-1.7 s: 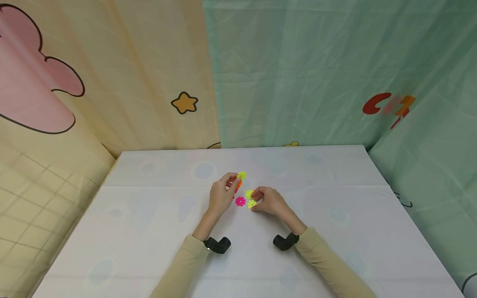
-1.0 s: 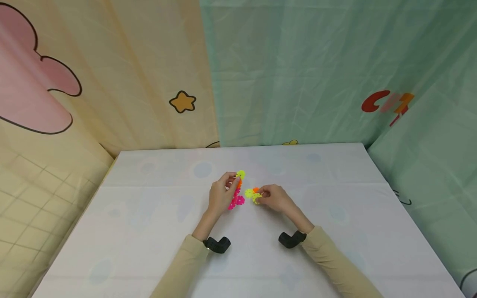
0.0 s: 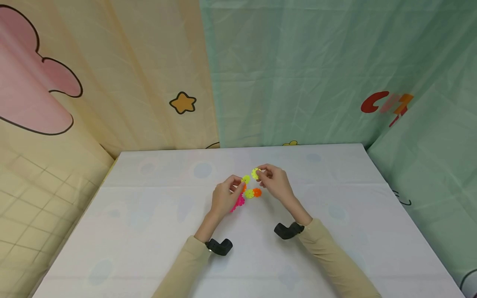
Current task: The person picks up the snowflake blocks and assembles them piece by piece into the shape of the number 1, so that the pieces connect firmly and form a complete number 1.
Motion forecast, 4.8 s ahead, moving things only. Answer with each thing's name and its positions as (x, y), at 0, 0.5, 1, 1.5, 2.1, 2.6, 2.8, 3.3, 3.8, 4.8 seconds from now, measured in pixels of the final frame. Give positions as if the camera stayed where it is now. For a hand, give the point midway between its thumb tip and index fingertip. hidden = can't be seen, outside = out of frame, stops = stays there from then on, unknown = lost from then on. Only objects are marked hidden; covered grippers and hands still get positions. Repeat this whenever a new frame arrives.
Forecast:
multicolored snowflake block chain: (241, 193) (245, 191) (247, 189) (248, 188) (248, 188) (242, 186) (241, 186) (238, 188) (234, 186) (228, 180)
yellow snowflake block: (256, 174) (253, 173) (253, 173) (253, 174) (251, 174) (250, 174) (250, 175) (247, 178) (241, 176) (234, 174)
left hand: (243, 184) (245, 186) (246, 184) (247, 184) (246, 184) (245, 181) (246, 181) (245, 182) (239, 180) (232, 177)
right hand: (254, 172) (252, 171) (252, 171) (252, 172) (250, 170) (251, 170) (251, 171) (248, 174) (249, 173) (248, 192)

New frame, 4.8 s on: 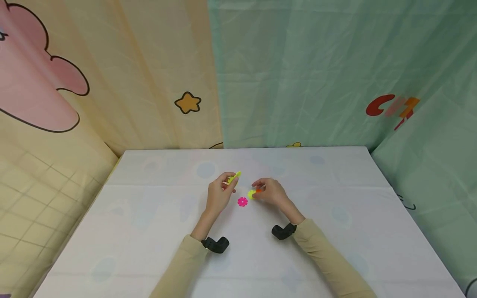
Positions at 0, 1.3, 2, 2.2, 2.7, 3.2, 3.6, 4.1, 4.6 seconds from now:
multicolored snowflake block chain: (231, 180) (238, 186) (240, 189) (241, 189) (244, 189) stops
yellow snowflake block: (238, 175) (241, 178) (244, 178) (245, 179) (248, 179) stops
yellow snowflake block: (251, 195) (256, 188) (256, 175) (256, 173) (255, 171) (253, 172) stops
left hand: (236, 178) (239, 180) (242, 181) (243, 182) (246, 182) stops
right hand: (251, 192) (255, 186) (255, 171) (255, 170) (253, 167) (251, 169) stops

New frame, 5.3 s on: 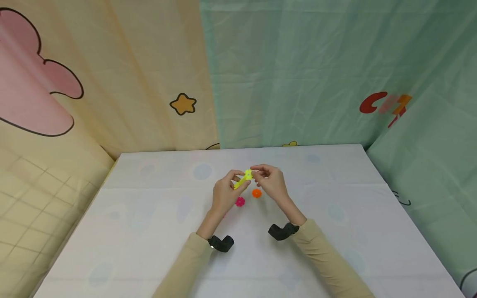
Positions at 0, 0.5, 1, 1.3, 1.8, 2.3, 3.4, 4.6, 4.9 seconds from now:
yellow snowflake block: (248, 174) (247, 173) (242, 172) (240, 171) (238, 172) (242, 174) (243, 177) stops
orange snowflake block: (256, 194) (256, 194) (256, 194) (256, 194) (256, 193) (256, 193) (256, 174) (251, 171) (250, 171)
right hand: (250, 172) (251, 171) (257, 181) (258, 186) (255, 194) (256, 193) (255, 172) (251, 168) (250, 169)

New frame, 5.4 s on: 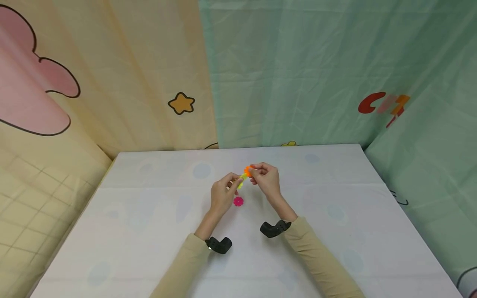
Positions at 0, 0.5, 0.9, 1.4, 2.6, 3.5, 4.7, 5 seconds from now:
multicolored snowflake block chain: (240, 186) (241, 187) (241, 187) (236, 184) (228, 180) (225, 180) (234, 185) (237, 187)
yellow snowflake block: (244, 176) (245, 177) (245, 177) (244, 177) (234, 175) (231, 174) hidden hidden
orange snowflake block: (248, 171) (249, 172) (249, 173) (247, 173) (240, 171) (236, 170) (237, 175) (241, 177)
pink snowflake block: (238, 201) (238, 201) (238, 201) (238, 201) (238, 201) (238, 202) (251, 180) (253, 173)
left hand: (241, 180) (242, 181) (242, 181) (242, 179) (235, 176) (233, 173) (236, 178) (238, 179)
right hand: (248, 169) (249, 171) (248, 171) (248, 170) (242, 187) (236, 201) (249, 179) (252, 171)

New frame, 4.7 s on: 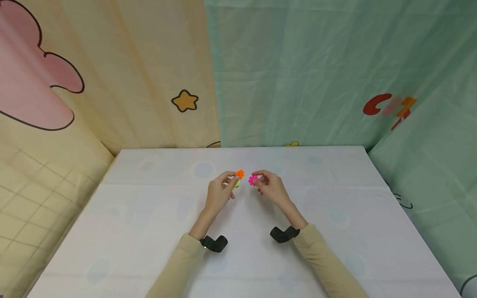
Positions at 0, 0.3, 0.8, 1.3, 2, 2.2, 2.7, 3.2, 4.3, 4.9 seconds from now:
multicolored snowflake block chain: (236, 185) (239, 186) (244, 186) (248, 185) (249, 185) (249, 185) (248, 186) (248, 184) (252, 194) (249, 196)
orange snowflake block: (239, 174) (243, 176) (248, 177) (250, 177) (252, 176) (251, 176) (252, 177) (253, 174) (254, 169) (248, 174)
pink snowflake block: (253, 180) (255, 173) (254, 171) (255, 170) (256, 169) (256, 169) (256, 171) (256, 168) (255, 163) (249, 168)
left hand: (238, 177) (241, 179) (244, 181) (248, 180) (250, 179) (249, 179) (249, 181) (251, 178) (250, 190) (247, 192)
right hand: (251, 179) (254, 171) (254, 167) (254, 167) (256, 167) (255, 167) (255, 170) (255, 167) (255, 161) (250, 166)

